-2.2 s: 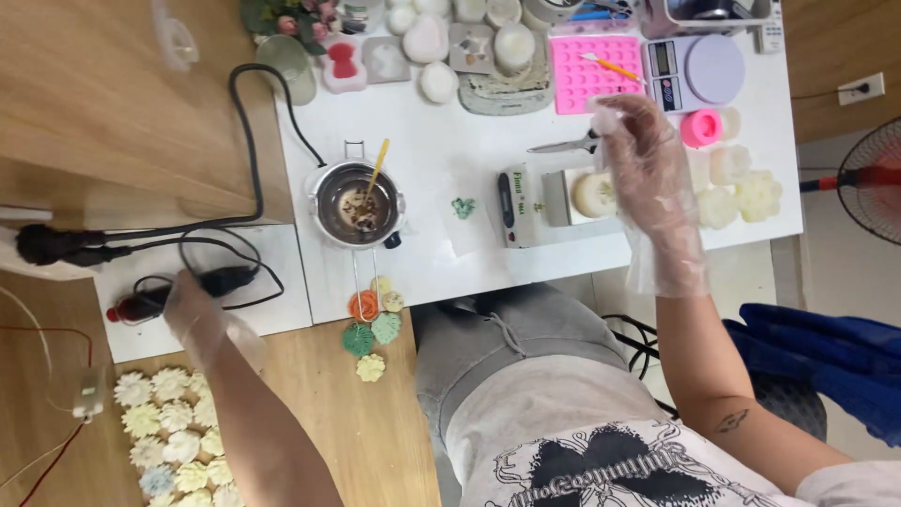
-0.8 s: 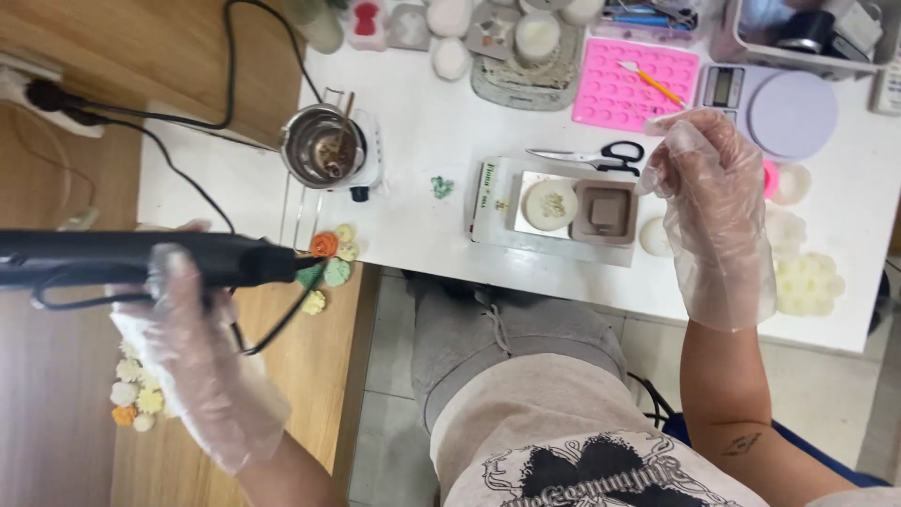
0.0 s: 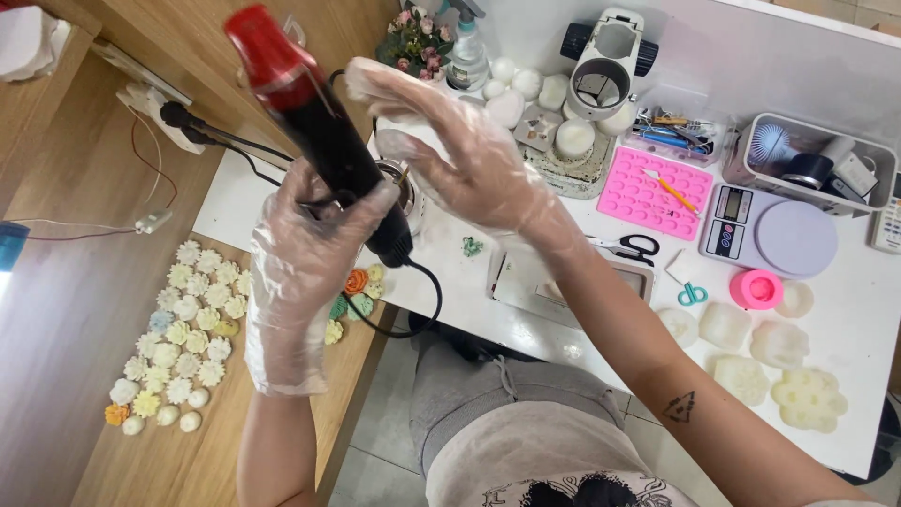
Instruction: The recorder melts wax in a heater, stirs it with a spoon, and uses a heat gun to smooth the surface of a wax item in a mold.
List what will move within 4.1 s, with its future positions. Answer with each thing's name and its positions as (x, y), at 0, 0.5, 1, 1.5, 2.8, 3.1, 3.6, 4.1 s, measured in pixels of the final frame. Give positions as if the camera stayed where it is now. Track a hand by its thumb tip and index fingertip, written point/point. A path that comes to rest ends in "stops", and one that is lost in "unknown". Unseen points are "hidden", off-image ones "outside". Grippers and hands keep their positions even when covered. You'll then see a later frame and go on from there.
black and red heat gun: (327, 141) (412, 211) (545, 165) (569, 207) (583, 216) (593, 215) (596, 209) (583, 212)
left hand: (388, 196)/(357, 162) (304, 168)/(328, 175) (259, 159)/(282, 164) (351, 185)/(362, 181) (321, 163)/(341, 178) (339, 160)/(367, 185) (391, 172)/(387, 164) (386, 176)/(389, 162)
right hand: (387, 168)/(367, 93) (387, 215)/(387, 193) (560, 135)/(532, 162) (610, 166)/(566, 175) (554, 224)/(577, 208) (563, 218)/(587, 206) (567, 206)/(592, 201) (555, 215)/(577, 217)

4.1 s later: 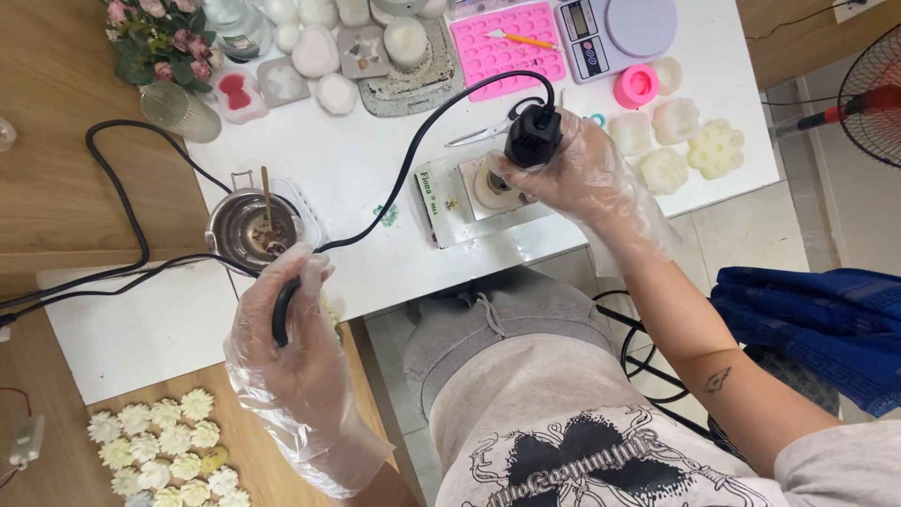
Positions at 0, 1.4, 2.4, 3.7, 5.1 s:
black and red heat gun: (527, 146) (538, 147) (539, 123) (503, 103) (504, 239)
left hand: (306, 274)/(298, 257) (319, 270)/(317, 253) (320, 271)/(328, 250) (358, 263)/(355, 241) (333, 290)/(331, 276)
right hand: (498, 166)/(522, 154) (506, 171)/(525, 150) (505, 148)/(533, 130) (476, 106)/(505, 89) (516, 267)/(494, 239)

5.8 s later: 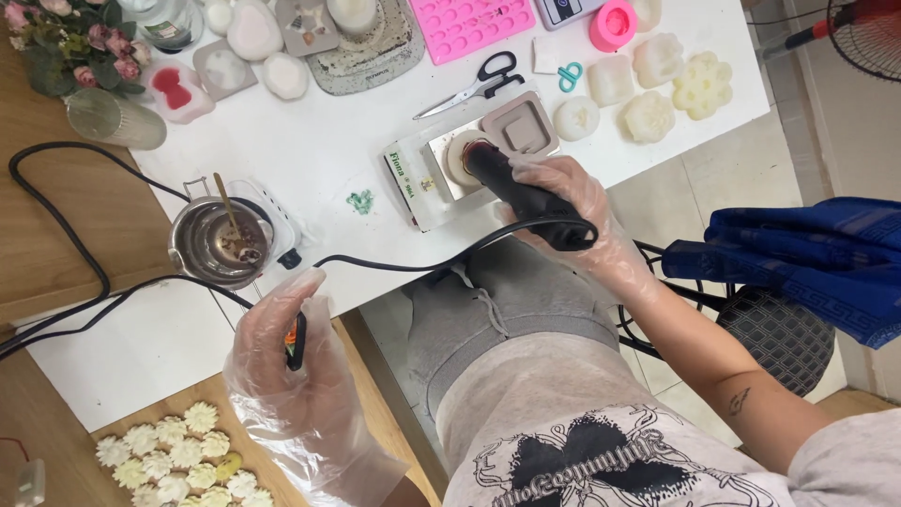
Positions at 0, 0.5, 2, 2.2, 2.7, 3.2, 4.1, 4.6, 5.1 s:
black and red heat gun: (524, 194) (542, 135) (488, 256) (508, 247) (548, 173) (451, 104) (533, 186) (446, 133) (492, 174)
left hand: (317, 299)/(313, 281) (356, 287)/(334, 262) (256, 374)/(242, 378) (276, 369)/(262, 371) (326, 332)/(313, 330) (333, 306)/(313, 295) (309, 333)/(300, 322) (311, 349)/(297, 343) (323, 392)/(298, 386)
right hand: (503, 221)/(520, 176) (525, 138)/(550, 102) (507, 283)/(477, 262) (512, 282)/(498, 249) (531, 185)/(551, 149) (422, 124)/(446, 87) (496, 212)/(514, 170) (420, 164)/(419, 110) (484, 144)/(458, 152)

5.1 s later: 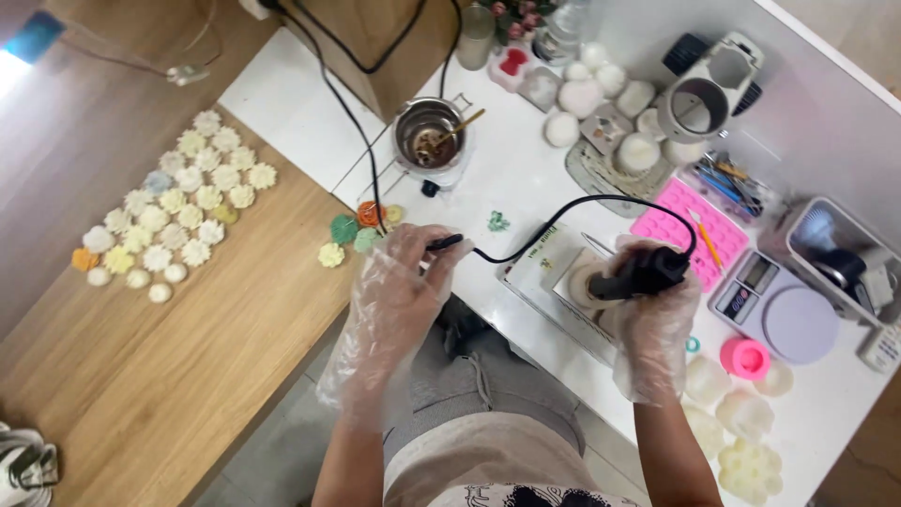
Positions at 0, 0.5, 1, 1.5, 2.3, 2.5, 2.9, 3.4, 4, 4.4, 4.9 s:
black and red heat gun: (641, 276) (646, 295) (407, 330) (245, 231) (294, 166) (289, 172) (290, 162) stops
steel melting pot: (429, 137) (429, 137) (429, 137) (429, 137) (429, 137) (429, 137) (429, 137) (436, 152) (441, 156) (436, 148) (492, 180)
gold spoon: (459, 128) (459, 128) (459, 128) (459, 128) (459, 128) (459, 128) (459, 128) (461, 162) (458, 153) (471, 144) (534, 188)
left hand: (459, 254)/(450, 238) (492, 296)/(476, 266) (418, 303)/(397, 241) (268, 195)/(246, 160) (286, 168)/(277, 155) (279, 185)/(271, 158) (284, 179)/(271, 151) (402, 206)/(415, 222) (411, 205)/(412, 237) (414, 218)/(395, 242) (448, 260)/(420, 273)
right hand: (657, 255)/(636, 246) (649, 276)/(632, 270) (371, 394)/(364, 300) (229, 340)/(215, 276) (436, 296)/(441, 275) (448, 297)/(453, 281) (486, 222)/(508, 222) (480, 150)/(490, 160) (470, 157)/(470, 161) (510, 160)/(510, 163) (568, 214)/(564, 219)

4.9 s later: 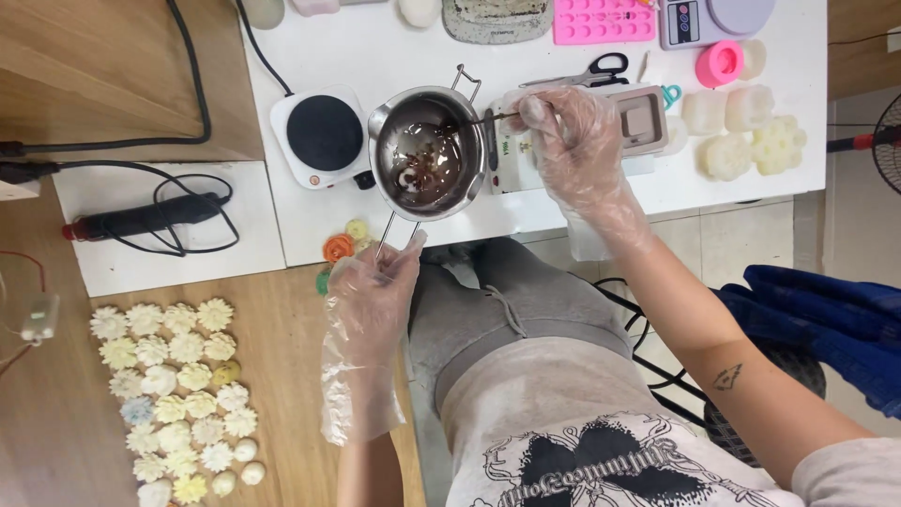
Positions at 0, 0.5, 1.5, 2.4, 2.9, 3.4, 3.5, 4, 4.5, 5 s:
steel melting pot: (428, 154) (537, 179) (327, 192) (305, 186) stops
gold spoon: (481, 121) (554, 162) (366, 170) (329, 164) (329, 163) (336, 153) (333, 153) (329, 167) (342, 141) (335, 171)
left hand: (419, 242)/(399, 274) (491, 253)/(469, 287) (369, 225)/(377, 253) (368, 219)/(379, 243) stops
right hand: (524, 106)/(517, 109) (585, 118)/(567, 126) (378, 151)/(375, 134) (346, 142)/(351, 133) (349, 141)/(343, 134) (359, 147)/(349, 133) (361, 148)/(348, 133) (350, 156)/(345, 147) (336, 71)/(357, 93) (344, 146)/(340, 137)

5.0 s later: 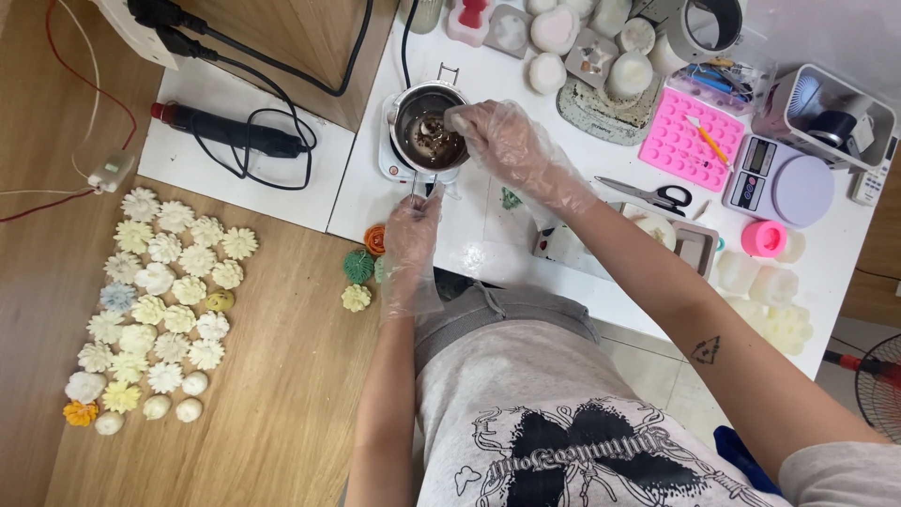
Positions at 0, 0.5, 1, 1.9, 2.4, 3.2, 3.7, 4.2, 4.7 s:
right hand: (455, 122)/(452, 116) (472, 90)/(467, 108) (466, 97)/(463, 116) (464, 129)/(466, 140) (459, 143)/(459, 136) (460, 126)/(458, 117) (465, 124)/(459, 114) (463, 113)/(459, 110) (468, 124)/(467, 113)

